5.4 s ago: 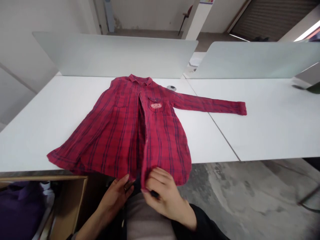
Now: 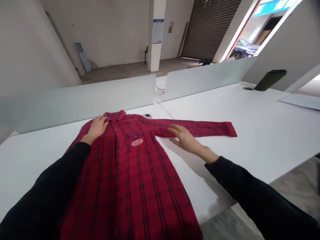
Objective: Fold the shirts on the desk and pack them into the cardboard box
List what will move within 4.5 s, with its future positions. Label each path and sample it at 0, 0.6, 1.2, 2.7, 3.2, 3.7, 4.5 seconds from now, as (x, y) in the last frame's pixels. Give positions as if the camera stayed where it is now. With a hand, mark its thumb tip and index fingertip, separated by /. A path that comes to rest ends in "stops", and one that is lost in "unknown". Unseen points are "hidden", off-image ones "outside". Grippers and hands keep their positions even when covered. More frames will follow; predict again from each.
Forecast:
red plaid shirt: (122, 170) (116, 177) (122, 179) (126, 172) (128, 169) (126, 175) (124, 170)
left hand: (107, 122)/(108, 119) (89, 206)/(94, 186) (98, 177)/(99, 163) (118, 147)/(115, 137) (120, 147)/(118, 139) (117, 145)/(117, 137) (101, 140)/(94, 134)
right hand: (171, 138)/(167, 130) (153, 196)/(147, 175) (151, 164)/(145, 152) (178, 125)/(176, 123) (221, 130)/(226, 128) (197, 91)/(202, 88) (157, 123)/(156, 122)

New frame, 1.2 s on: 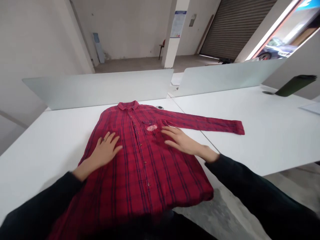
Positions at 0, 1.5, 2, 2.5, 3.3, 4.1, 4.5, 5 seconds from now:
red plaid shirt: (136, 152) (138, 150) (137, 151) (139, 151) (139, 146) stops
left hand: (118, 147)/(118, 138) (134, 128)/(131, 121) (136, 128)/(134, 122) (134, 126)/(134, 120) (121, 120)/(115, 115) (112, 119)/(109, 113) unknown
right hand: (164, 142)/(158, 133) (189, 117)/(187, 115) (230, 126)/(235, 125) (213, 85)/(218, 83) (170, 112)/(169, 112) (170, 119)/(168, 115) (172, 120)/(167, 118) (170, 119)/(170, 120)

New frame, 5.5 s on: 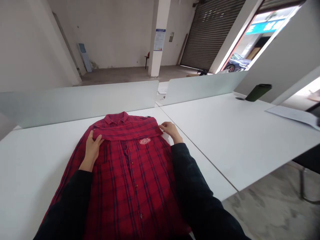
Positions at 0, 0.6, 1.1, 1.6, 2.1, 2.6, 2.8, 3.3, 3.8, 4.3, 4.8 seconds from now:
red plaid shirt: (130, 165) (140, 167) (135, 166) (141, 167) (140, 160) (132, 159) (131, 159) (128, 160) (129, 161) (131, 163) (133, 163)
right hand: (160, 126)/(160, 128) (142, 131)/(144, 125) (149, 126)/(150, 121) (174, 117)/(176, 115) (189, 101)/(190, 98) (205, 117)/(209, 116) (209, 118)/(211, 116) (217, 115)/(218, 113) unknown

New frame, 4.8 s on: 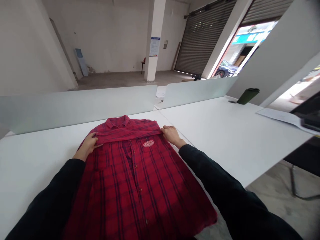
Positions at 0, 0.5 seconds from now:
right hand: (164, 133)/(161, 133) (149, 128)/(149, 122)

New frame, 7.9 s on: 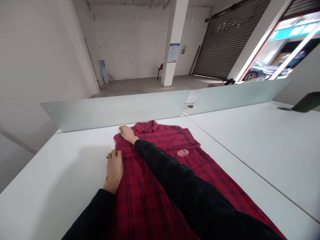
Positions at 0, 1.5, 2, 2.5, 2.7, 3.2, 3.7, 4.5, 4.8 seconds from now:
red plaid shirt: (162, 177) (162, 181) (162, 181) (162, 181) (164, 188) (167, 191) (173, 205) (173, 203) (180, 210)
left hand: (117, 158)/(120, 153) (125, 155)/(120, 149) (120, 199)/(122, 186) outside outside outside outside unknown
right hand: (121, 131)/(119, 129) (172, 142)/(170, 134) outside outside outside outside outside outside outside

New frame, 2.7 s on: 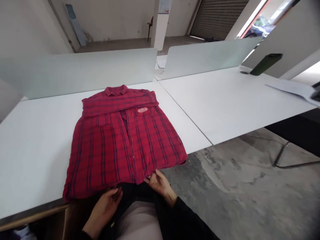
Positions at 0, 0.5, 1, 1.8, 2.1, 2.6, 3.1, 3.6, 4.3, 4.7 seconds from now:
red plaid shirt: (125, 137) (126, 138) (126, 142) (127, 142) (130, 144) (133, 145) (119, 112) stops
left hand: (117, 192)/(112, 185) (114, 193)/(114, 185) (85, 209)/(86, 195) unknown
right hand: (153, 169)/(152, 170) (169, 170)/(163, 167) (180, 168)/(179, 166) (183, 166)/(180, 163) (191, 167)/(187, 165) (191, 146)/(195, 138) (154, 77)/(158, 75) (150, 90)/(149, 90) (161, 109)/(161, 112) (164, 110)/(164, 113)

